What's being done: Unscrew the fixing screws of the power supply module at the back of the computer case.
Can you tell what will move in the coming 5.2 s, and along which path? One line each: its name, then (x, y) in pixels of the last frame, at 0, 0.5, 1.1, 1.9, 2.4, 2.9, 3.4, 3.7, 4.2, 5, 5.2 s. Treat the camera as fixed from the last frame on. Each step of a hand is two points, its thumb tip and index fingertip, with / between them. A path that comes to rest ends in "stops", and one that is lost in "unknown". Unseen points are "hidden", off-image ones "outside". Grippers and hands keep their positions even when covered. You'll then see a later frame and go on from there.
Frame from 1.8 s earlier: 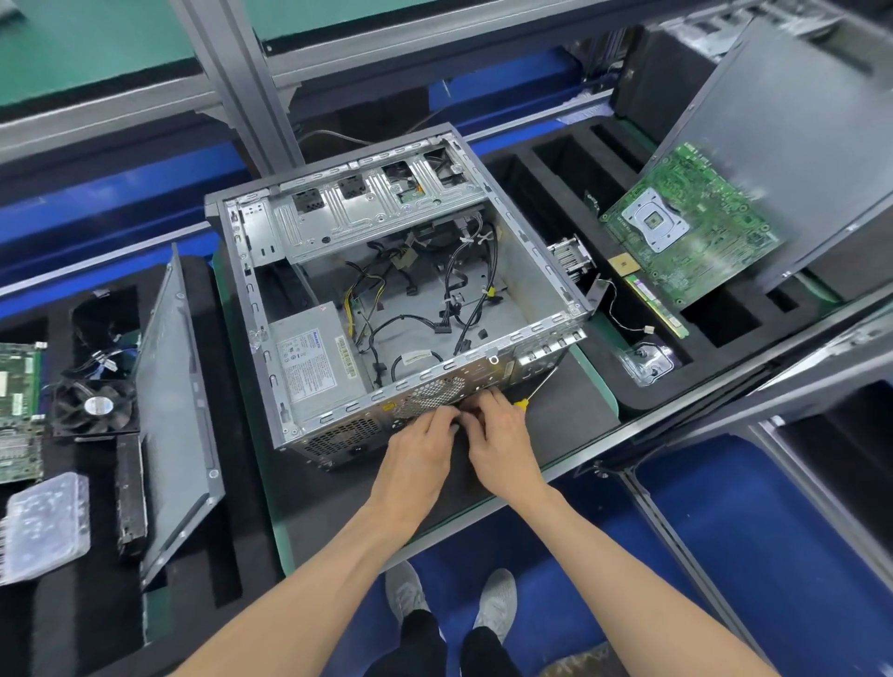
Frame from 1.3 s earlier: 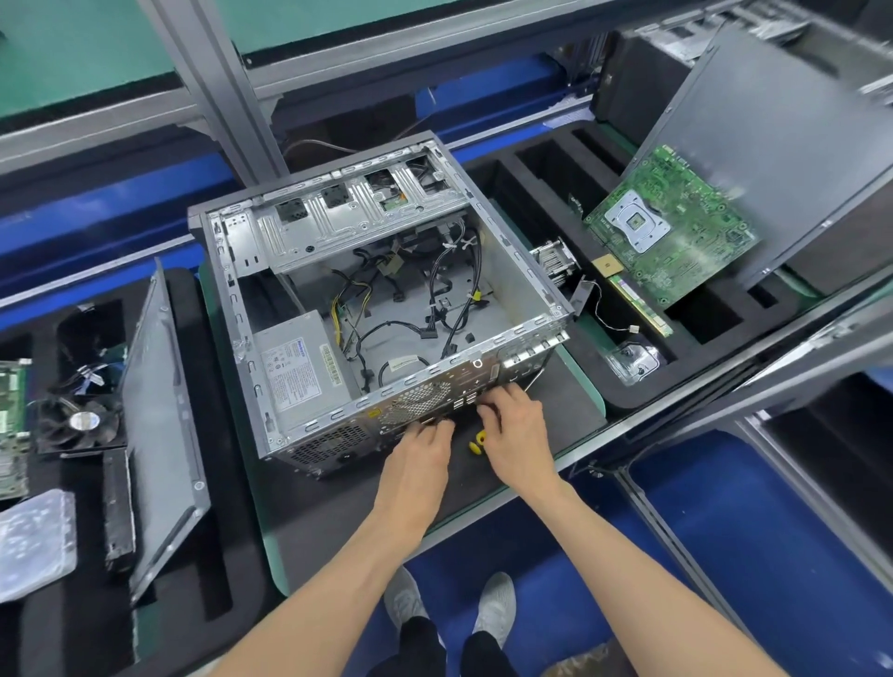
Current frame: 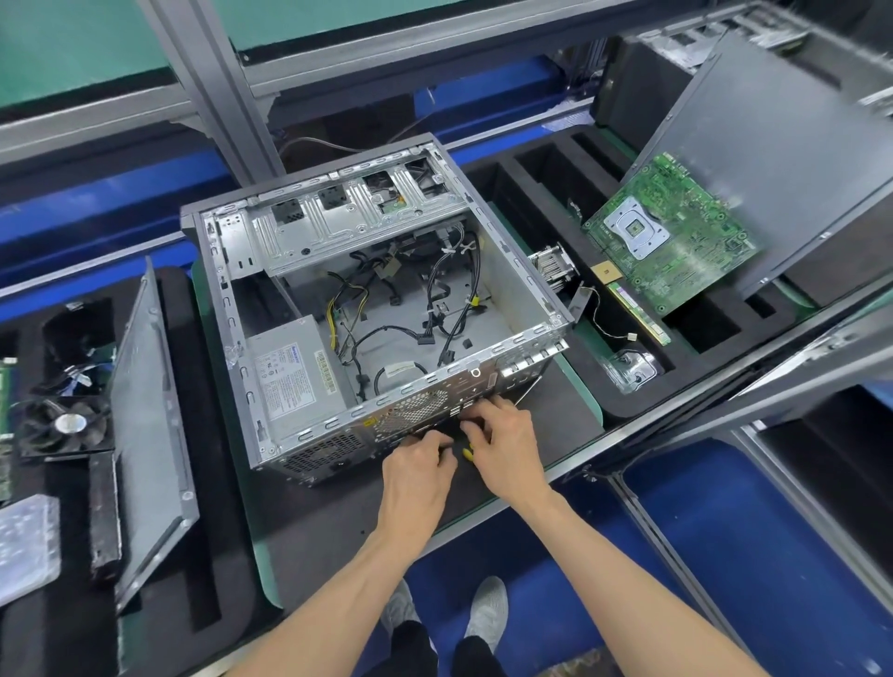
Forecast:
yellow-handled screwdriver: (472, 451) (472, 451) (472, 451) (472, 451) hidden hidden hidden hidden hidden (491, 425) (459, 427)
left hand: (447, 463)/(448, 451) (435, 453)/(449, 432) (430, 447)/(437, 443) (457, 417)/(491, 407) unknown
right hand: (467, 422)/(460, 420) (469, 427)/(459, 424) (453, 430)/(450, 423) (515, 407)/(487, 400) unknown

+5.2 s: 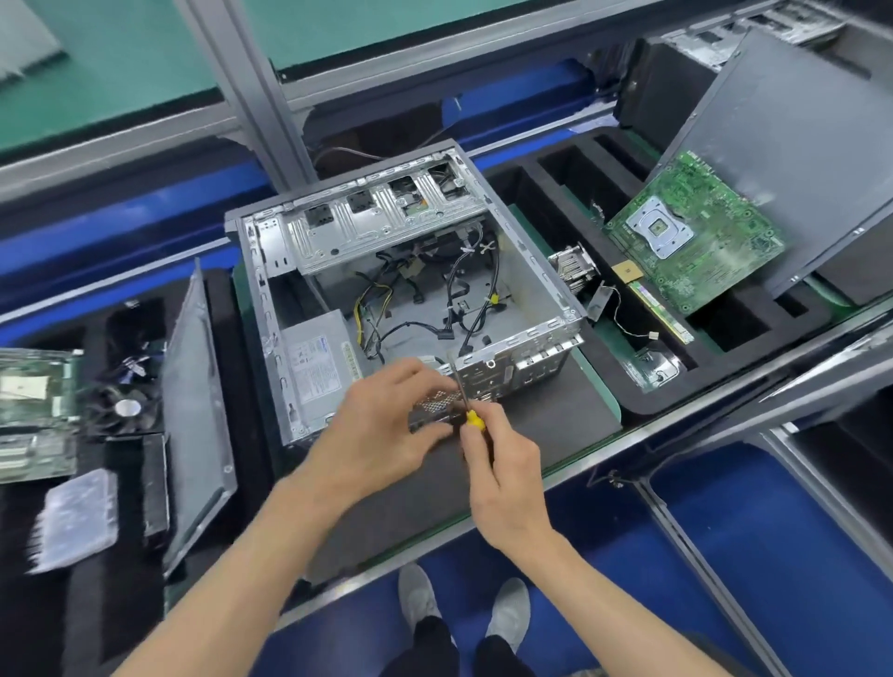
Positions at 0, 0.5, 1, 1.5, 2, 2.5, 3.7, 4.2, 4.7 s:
yellow-handled screwdriver: (473, 416) (404, 482) (406, 496) (404, 500) (403, 488) (398, 482) (397, 493) stops
left hand: (451, 427)/(453, 386) (393, 424)/(379, 404) (391, 420)/(384, 391) (385, 421)/(375, 401) (389, 424)/(365, 408) (389, 421)/(362, 404) (387, 420)/(375, 396) (386, 418)/(372, 401) (387, 421)/(370, 402)
right hand: (472, 420)/(455, 409) (409, 482)/(393, 491) (402, 482)/(379, 476) (402, 483)/(388, 503) (404, 484)/(368, 495) (390, 484)/(384, 491) (381, 490)/(379, 528) (383, 490)/(374, 524) (379, 497)/(392, 509)

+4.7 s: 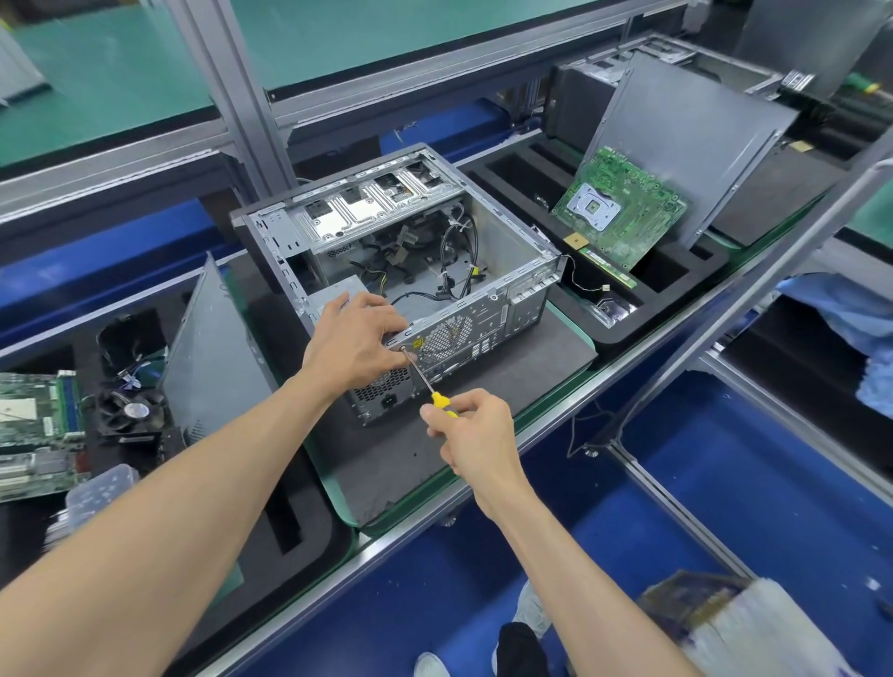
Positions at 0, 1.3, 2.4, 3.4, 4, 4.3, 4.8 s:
right hand: (427, 402)/(438, 413) (441, 391)/(435, 421) (432, 389)/(437, 420) (454, 390)/(436, 421) (440, 397)/(444, 408) (451, 390)/(436, 422) (428, 407)/(448, 402)

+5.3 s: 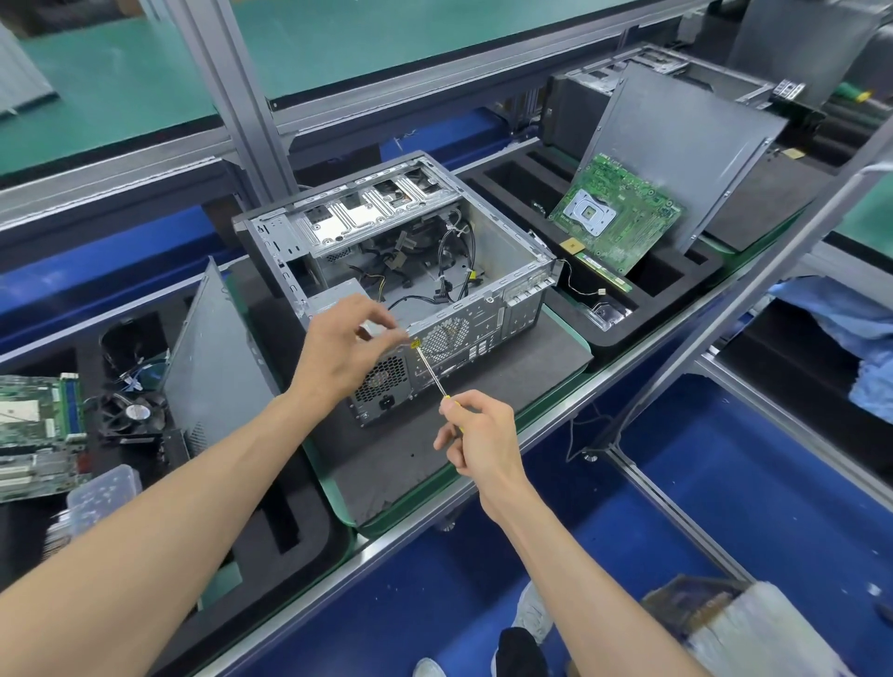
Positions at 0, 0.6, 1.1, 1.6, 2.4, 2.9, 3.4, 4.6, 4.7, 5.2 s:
yellow-handled screwdriver: (448, 401) (397, 425) stops
left hand: (406, 331)/(396, 332) (357, 388)/(375, 336) (358, 378)/(380, 328) (356, 377)/(377, 333) (358, 375)/(375, 330) (357, 377)/(375, 332) (358, 376)/(376, 329) (357, 375)/(377, 328) (358, 375)/(377, 327) (360, 378)/(380, 363)
right hand: (445, 402)/(439, 415) (395, 421)/(382, 439) (396, 420)/(375, 443) (396, 419)/(377, 440) (384, 415)/(385, 437) (404, 413)/(387, 439) (400, 417)/(385, 449) (395, 420)/(388, 443) (378, 428)/(394, 429) (380, 426)/(393, 427)

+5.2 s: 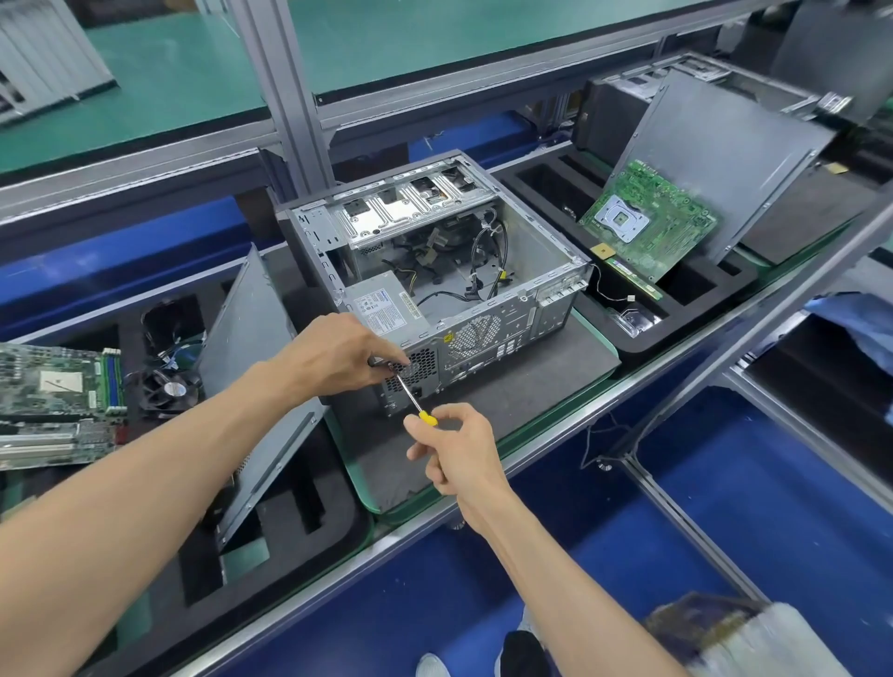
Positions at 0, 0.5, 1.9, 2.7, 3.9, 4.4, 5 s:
yellow-handled screwdriver: (426, 416) (429, 419) (447, 429) (420, 446) (416, 456) (418, 452) (424, 447)
left hand: (395, 367)/(415, 354) (395, 368)/(402, 363) (406, 333)/(390, 345) (432, 348)/(411, 339) stops
right hand: (413, 415)/(424, 417) (438, 403)/(422, 428) (450, 420)/(439, 441) (426, 444)/(410, 455) (428, 450)/(406, 465) (421, 446)/(419, 485) (422, 444)/(426, 460)

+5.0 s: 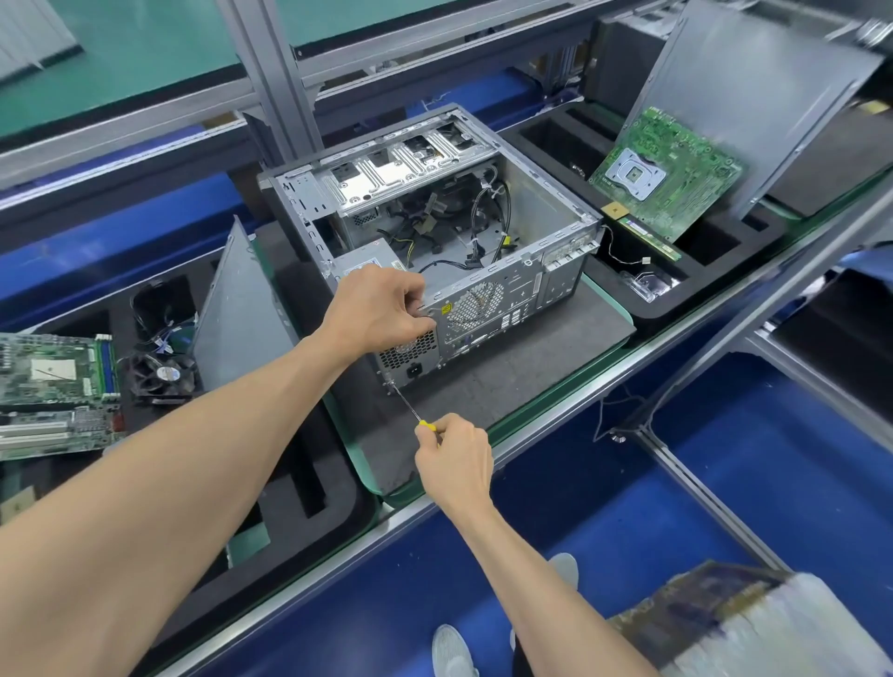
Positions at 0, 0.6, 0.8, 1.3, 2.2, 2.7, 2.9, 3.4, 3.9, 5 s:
right hand: (423, 423)/(428, 439) (409, 428)/(413, 433) (414, 425)/(403, 437) (418, 421)/(415, 457) (416, 420)/(415, 442) (422, 421)/(417, 454) (403, 431)/(424, 433) (413, 419)/(417, 438) (424, 417)/(418, 440) (416, 420)/(422, 434)

